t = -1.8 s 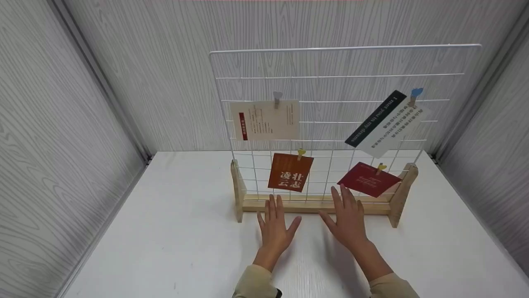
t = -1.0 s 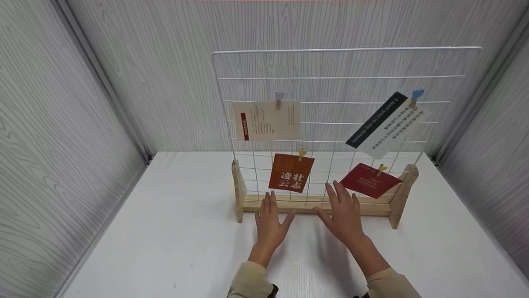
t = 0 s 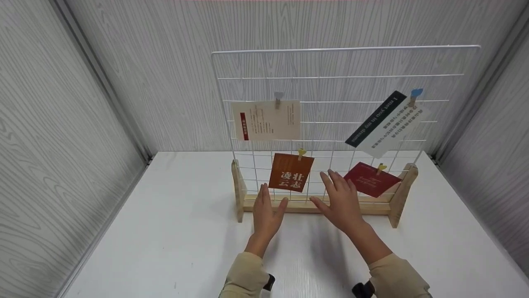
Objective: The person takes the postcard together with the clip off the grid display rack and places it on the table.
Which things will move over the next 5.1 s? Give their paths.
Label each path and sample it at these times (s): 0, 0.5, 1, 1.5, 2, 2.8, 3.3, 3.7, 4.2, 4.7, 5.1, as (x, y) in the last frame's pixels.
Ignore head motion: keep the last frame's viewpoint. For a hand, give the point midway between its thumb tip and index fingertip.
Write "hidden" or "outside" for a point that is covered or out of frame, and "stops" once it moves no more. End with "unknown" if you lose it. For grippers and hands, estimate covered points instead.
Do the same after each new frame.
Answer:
left hand: (273, 187) (272, 181) (271, 176) (270, 172) (270, 170) (271, 168) (272, 167) (272, 166) (271, 168) stops
right hand: (312, 181) (310, 176) (311, 166) (309, 159) (304, 153) (299, 148) stops

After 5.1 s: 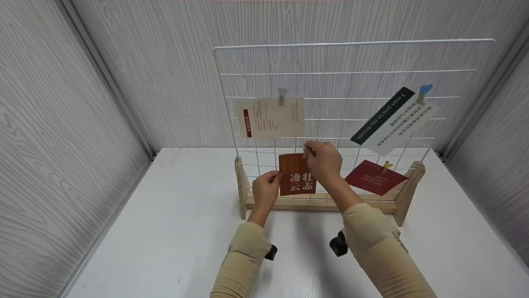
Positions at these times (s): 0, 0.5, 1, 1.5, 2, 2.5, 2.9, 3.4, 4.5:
orange postcard with white Chinese characters: (298, 174) (298, 175) (297, 178) (298, 178) (297, 179) (294, 180) (294, 181) (293, 182) (287, 189)
wooden clip with yellow heart: (306, 153) (306, 154) (307, 152) (310, 151) (309, 151) (309, 153) (311, 156) (313, 158) (320, 170)
left hand: (277, 168) (278, 170) (277, 172) (277, 172) (277, 173) (275, 174) (273, 176) (272, 177) (267, 183)
right hand: (301, 143) (302, 144) (304, 142) (307, 141) (306, 140) (306, 143) (308, 145) (311, 147) (318, 160)

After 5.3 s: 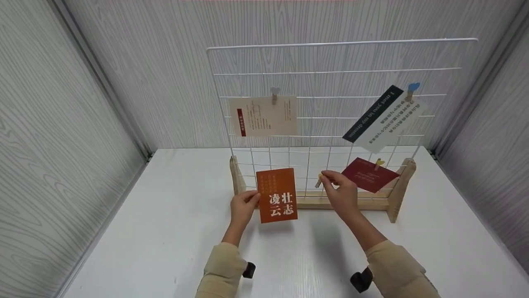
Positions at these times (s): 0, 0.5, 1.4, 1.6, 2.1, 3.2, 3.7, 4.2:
orange postcard with white Chinese characters: (277, 195) (271, 200) (263, 210) (260, 211) (253, 217) (239, 228) (233, 233) (228, 236)
wooden clip with yellow heart: (320, 181) (328, 187) (342, 199) (348, 200) (361, 209) (375, 222) (382, 227) (390, 230)
left hand: (257, 189) (251, 193) (244, 201) (241, 203) (233, 208) (220, 219) (214, 223) (208, 227)
right hand: (318, 171) (325, 178) (340, 189) (344, 190) (358, 198) (373, 212) (380, 217) (387, 221)

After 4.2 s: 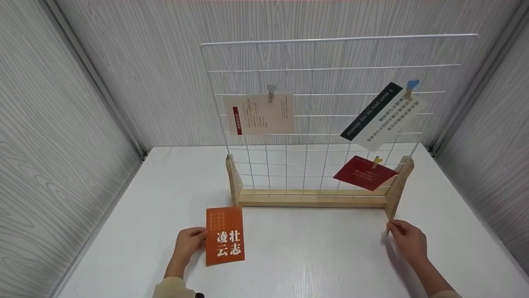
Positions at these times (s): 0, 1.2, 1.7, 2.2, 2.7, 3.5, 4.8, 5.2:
orange postcard with white Chinese characters: (225, 236) (215, 238) (211, 236) (208, 234) (206, 231) stops
wooden clip with yellow heart: (388, 228) (404, 241) (411, 244) (418, 245) (422, 244) stops
left hand: (204, 226) (194, 228) (191, 225) (188, 224) (187, 222) (185, 220) stops
right hand: (385, 219) (404, 229) (411, 232) (419, 235) (425, 236) (427, 236) stops

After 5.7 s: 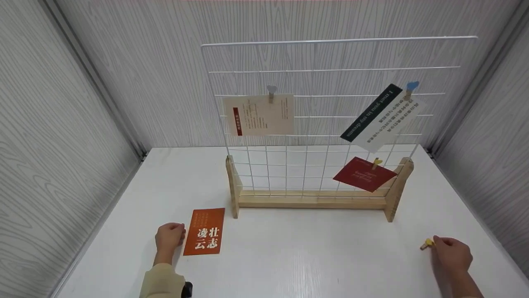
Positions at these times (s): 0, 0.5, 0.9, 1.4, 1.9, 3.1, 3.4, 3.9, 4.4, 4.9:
left hand: (180, 221) (177, 216) (177, 209) (177, 199) (181, 188) (194, 157) (199, 151) (207, 143) (215, 139) (219, 137)
right hand: (434, 235) (442, 229) (443, 220) (446, 209) (450, 192) (462, 145) (463, 136) (457, 122) (440, 110) (421, 100)

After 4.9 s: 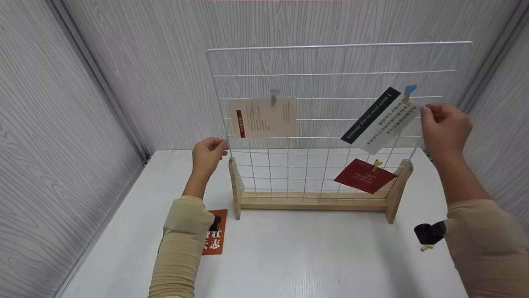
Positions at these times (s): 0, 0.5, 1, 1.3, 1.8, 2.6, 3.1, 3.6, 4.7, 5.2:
left hand: (223, 138) (227, 136) (231, 133) stops
right hand: (419, 103) (389, 96) (366, 92) (351, 90) (319, 89) (289, 90) (279, 92) (274, 91) (270, 86) (269, 86)

